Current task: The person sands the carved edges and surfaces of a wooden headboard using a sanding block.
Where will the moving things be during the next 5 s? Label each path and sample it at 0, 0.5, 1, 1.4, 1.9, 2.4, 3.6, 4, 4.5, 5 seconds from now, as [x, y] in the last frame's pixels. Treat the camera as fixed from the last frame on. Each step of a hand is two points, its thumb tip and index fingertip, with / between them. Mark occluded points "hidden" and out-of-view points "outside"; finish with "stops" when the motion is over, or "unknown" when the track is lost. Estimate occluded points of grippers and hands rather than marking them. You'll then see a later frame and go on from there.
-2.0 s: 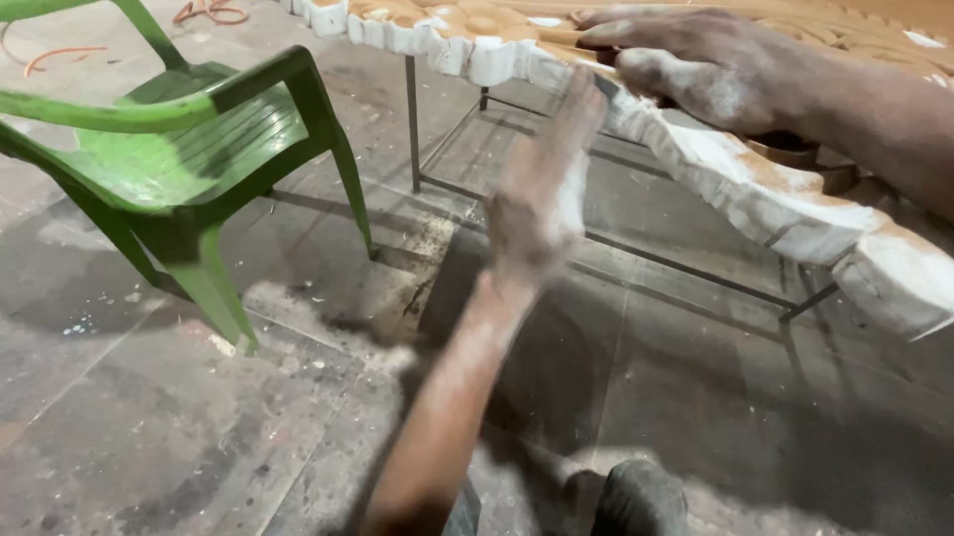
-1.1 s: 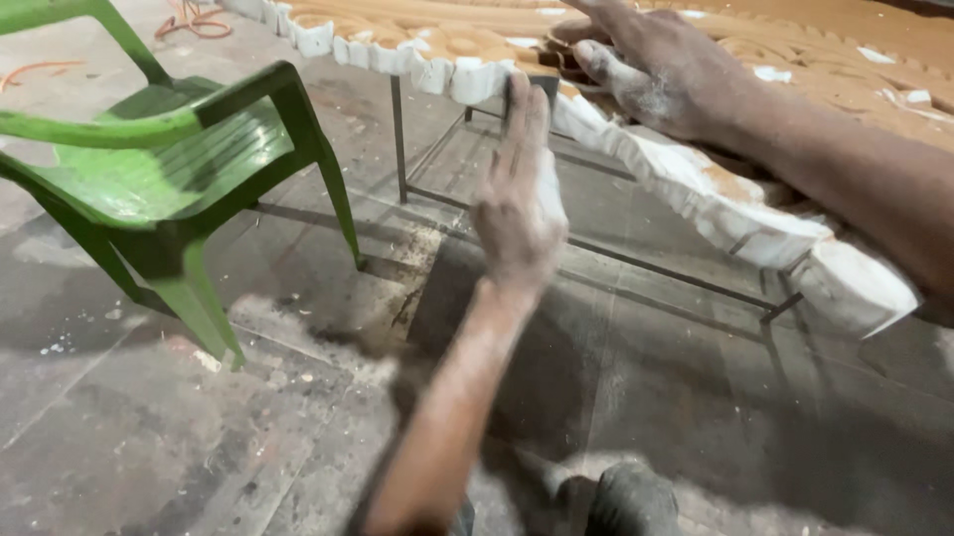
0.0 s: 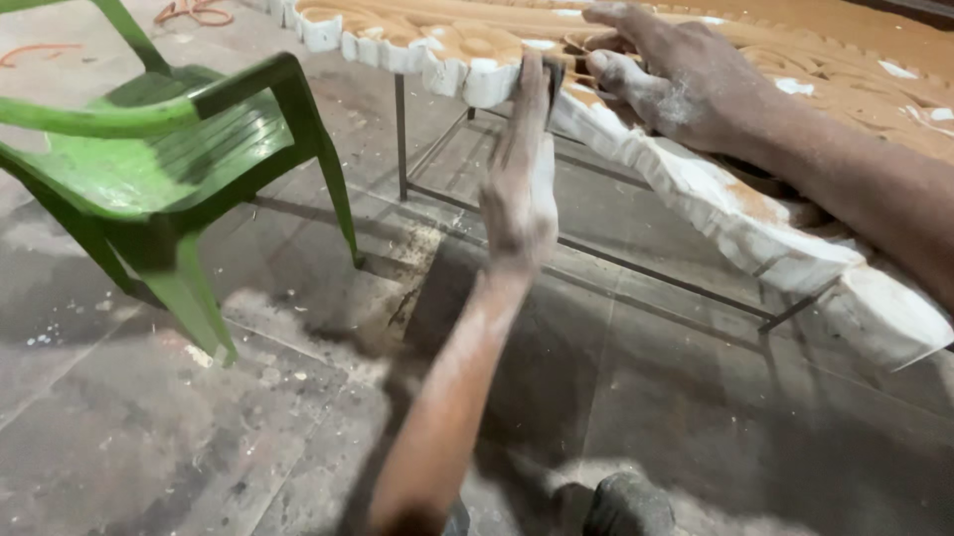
dark gray folded sandpaper: [549, 89] [505, 134] [546, 82] [589, 146] [557, 100] [639, 175] [625, 237] [607, 230] [584, 221] [564, 138]
left hand: [535, 135]/[529, 77] [502, 140]/[507, 107] [542, 129]/[541, 75] [556, 235]/[551, 133] [543, 160]/[528, 78] [607, 208]/[606, 169] [579, 276]/[612, 245] [530, 345]/[568, 343] [478, 77]/[505, 47] [474, 72]/[475, 48]
right hand: [599, 76]/[599, 14] [583, 66]/[587, 22] [593, 65]/[584, 21] [593, 70]/[591, 29] [600, 76]/[597, 28] [600, 82]/[597, 27] [637, 147]/[635, 62] [563, 384]/[604, 267] [572, 243]/[611, 195] [553, 174]/[586, 141]

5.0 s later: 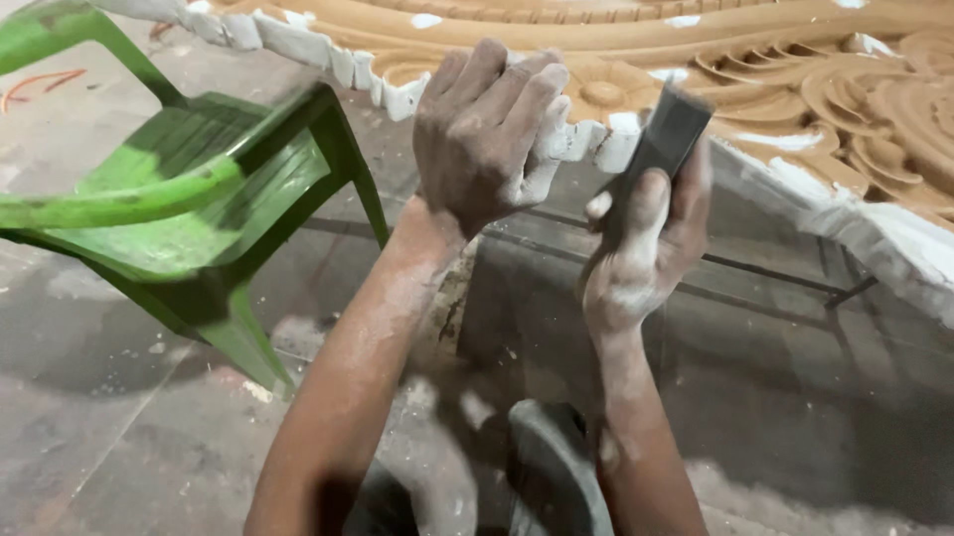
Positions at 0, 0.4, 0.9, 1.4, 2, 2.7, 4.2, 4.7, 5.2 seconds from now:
dark gray folded sandpaper: [656, 161] [645, 180] [610, 218] [627, 265] [627, 159] [642, 117] [620, 180] [582, 183] [636, 213]
left hand: [556, 103]/[556, 74] [552, 92]/[551, 85] [550, 87]/[546, 87] [553, 83]/[546, 89] [548, 120]/[549, 94] [476, 66]/[470, 53] [446, 67]/[443, 70] [445, 68]/[442, 78] [449, 62]/[449, 68]
right hand: [648, 207]/[680, 160] [651, 222]/[658, 165] [610, 217]/[647, 163] [616, 274]/[621, 215] [607, 225]/[644, 167] [608, 180]/[644, 142] [595, 235]/[628, 183] [584, 211]/[592, 182] [596, 250]/[609, 196]

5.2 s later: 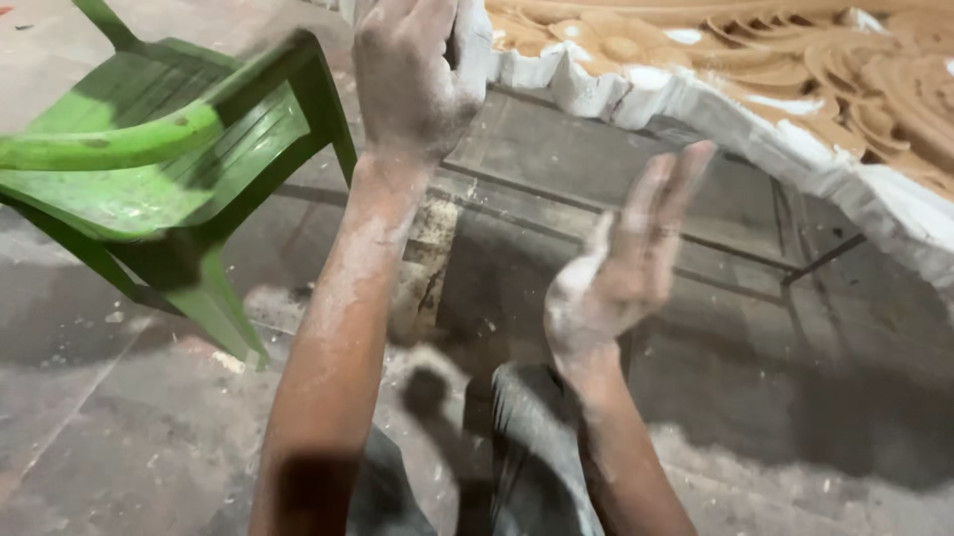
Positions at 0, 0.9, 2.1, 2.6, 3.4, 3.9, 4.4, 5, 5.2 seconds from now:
dark gray folded sandpaper: [650, 171] [611, 153] [580, 203] [641, 197] [619, 194] [583, 121] [569, 142] [579, 159] [585, 203]
left hand: outside/[473, 6] outside/[479, 1] [490, 6]/[484, 10] outside [480, 15]/outside [487, 6]/[481, 11] [497, 24]/[489, 18] [490, 18]/[486, 11] [487, 15]/[480, 16]
right hand: [606, 209]/[626, 152] [590, 180]/[672, 180] [578, 225]/[619, 185] [603, 193]/[650, 137] [591, 209]/[632, 157] [571, 159]/[603, 103] [583, 168]/[589, 91] [582, 170]/[611, 98] [561, 214]/[587, 149]

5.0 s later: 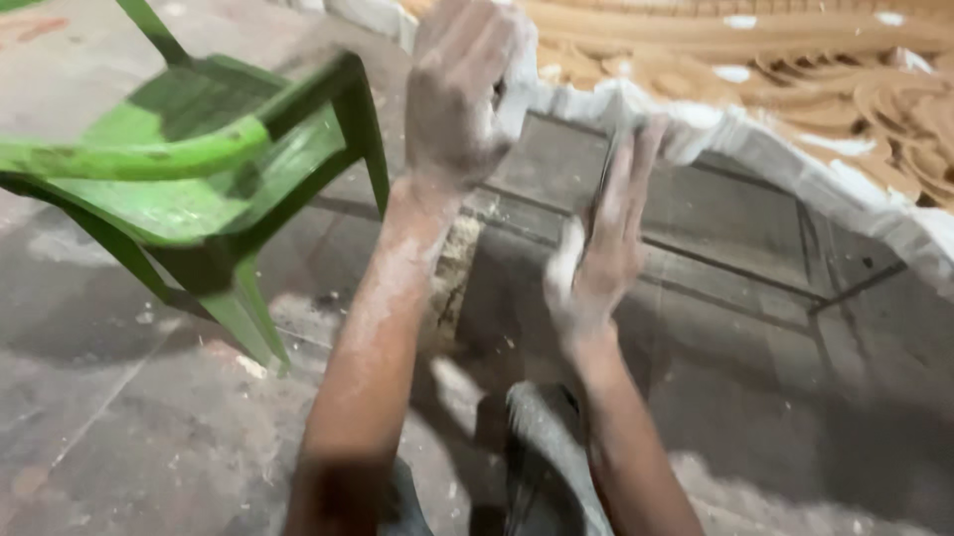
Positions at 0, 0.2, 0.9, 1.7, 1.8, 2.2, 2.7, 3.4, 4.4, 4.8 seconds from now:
dark gray folded sandpaper: [602, 182] [607, 224] [619, 253] [597, 192] [587, 165] [572, 235] [539, 159] [618, 123] [547, 186] hidden
left hand: [522, 48]/[518, 41] [519, 45]/[512, 46] [514, 41]/[512, 40] [511, 49]/[509, 38] [516, 56]/[512, 36] [523, 100]/[523, 41] [556, 190]/[523, 140] [622, 138]/[629, 76] [562, 204]/[561, 151] [595, 171]/[630, 109]
right hand: [605, 192]/[635, 125] [582, 234]/[610, 172] [581, 260]/[627, 199] [581, 244]/[572, 170] [580, 248]/[558, 166] [577, 271]/[585, 199] [672, 235]/[679, 182] outside [751, 14]/[734, 5] outside

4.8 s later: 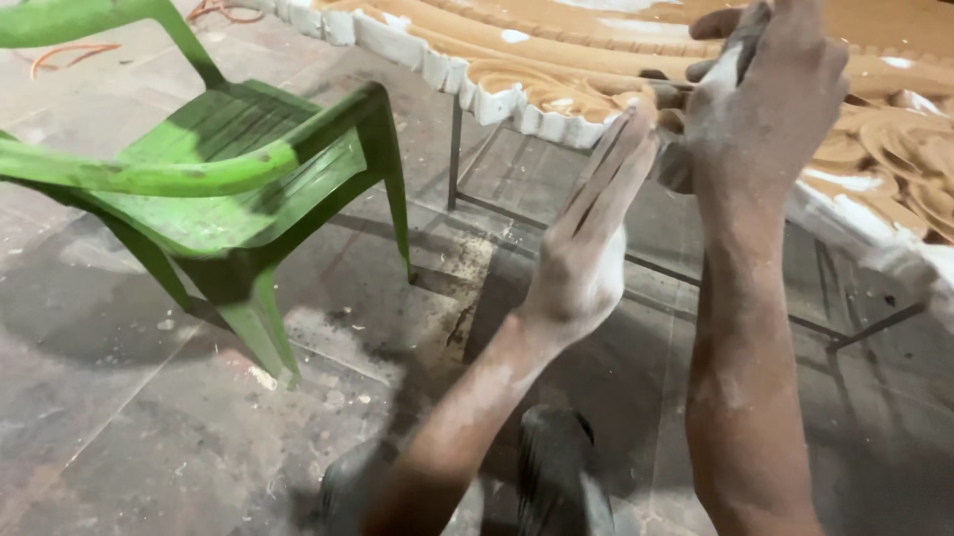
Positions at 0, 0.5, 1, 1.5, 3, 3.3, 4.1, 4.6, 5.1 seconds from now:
dark gray folded sandpaper: hidden hidden hidden [598, 200] [587, 309] [534, 267] [582, 195] [588, 192] [616, 145]
left hand: [605, 207]/[641, 152] [623, 189]/[680, 128] [630, 195]/[673, 134] [653, 220]/[671, 165] [547, 361]/[599, 293] [505, 311]/[539, 213] [571, 156]/[564, 101] [552, 129]/[542, 102] [543, 108]/[542, 96]
right hand: [749, 27]/[729, 16] [724, 54]/[742, 23] [739, 24]/[729, 2] [793, 80]/[792, 20] [766, 86]/[783, 43] [643, 257]/[676, 174] [543, 225]/[608, 188] [559, 211]/[639, 176] [538, 233]/[613, 190]

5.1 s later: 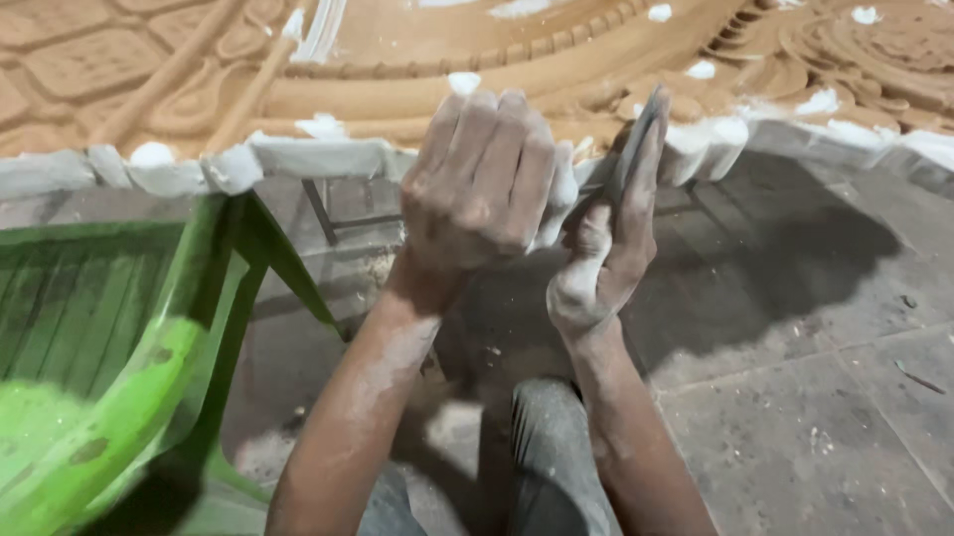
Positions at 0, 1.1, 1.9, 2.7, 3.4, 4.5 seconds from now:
dark gray folded sandpaper: [632, 156] [556, 246] hidden [563, 181] [622, 215] [568, 175]
left hand: [550, 149]/[532, 134] [540, 193]/[479, 111] [518, 173]/[460, 123] [522, 176]/[463, 126] [516, 176]/[461, 124] [491, 196]/[464, 127]
right hand: [596, 274]/[643, 199] [555, 284]/[573, 220] [540, 315]/[560, 255] [548, 260]/[577, 184] [552, 280]/[606, 215] [505, 240]/[562, 209]

